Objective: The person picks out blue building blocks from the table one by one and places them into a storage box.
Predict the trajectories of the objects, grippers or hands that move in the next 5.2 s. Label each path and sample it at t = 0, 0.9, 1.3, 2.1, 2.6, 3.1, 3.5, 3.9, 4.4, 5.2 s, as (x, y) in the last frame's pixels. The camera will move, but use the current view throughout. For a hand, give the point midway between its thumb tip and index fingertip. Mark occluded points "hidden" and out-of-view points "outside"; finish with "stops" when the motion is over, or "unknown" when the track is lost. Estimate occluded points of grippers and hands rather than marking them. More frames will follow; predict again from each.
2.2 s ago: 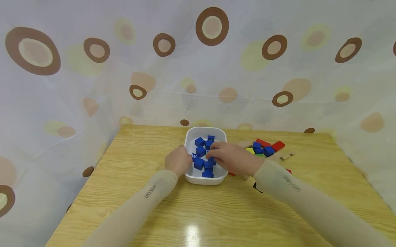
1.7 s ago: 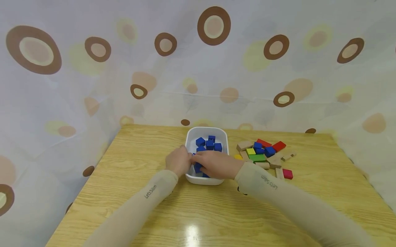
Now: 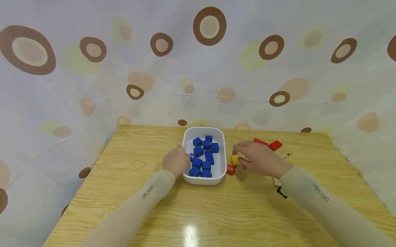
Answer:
blue cube block: hidden (257, 150) (256, 150) (252, 149) (230, 154) (220, 160) (217, 164) (215, 169) stops
right hand: (239, 157) (258, 152) (257, 151) (252, 149) (232, 155) (221, 160) (218, 163) (218, 163) (229, 158) (253, 148)

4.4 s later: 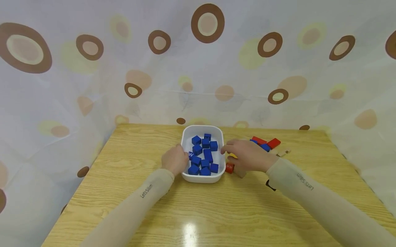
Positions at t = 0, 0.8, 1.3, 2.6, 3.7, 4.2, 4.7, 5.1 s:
blue cube block: (264, 148) (264, 148) (264, 149) (250, 141) (212, 140) (212, 144) (214, 151) (214, 151)
right hand: (228, 156) (252, 146) (260, 145) (247, 142) (213, 142) (215, 149) (216, 149) (223, 143)

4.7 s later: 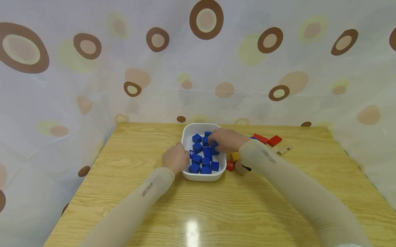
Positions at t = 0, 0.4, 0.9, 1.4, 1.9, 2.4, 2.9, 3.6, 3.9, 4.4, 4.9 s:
blue cube block: (254, 139) (253, 140) (253, 140) (253, 141) (253, 141) (253, 141) (240, 138) (210, 135) (200, 136) (192, 138) (191, 143)
right hand: (216, 147) (224, 141) (240, 139) (251, 141) (252, 142) (252, 142) (240, 138) (211, 136) (201, 137) (194, 138) (192, 139)

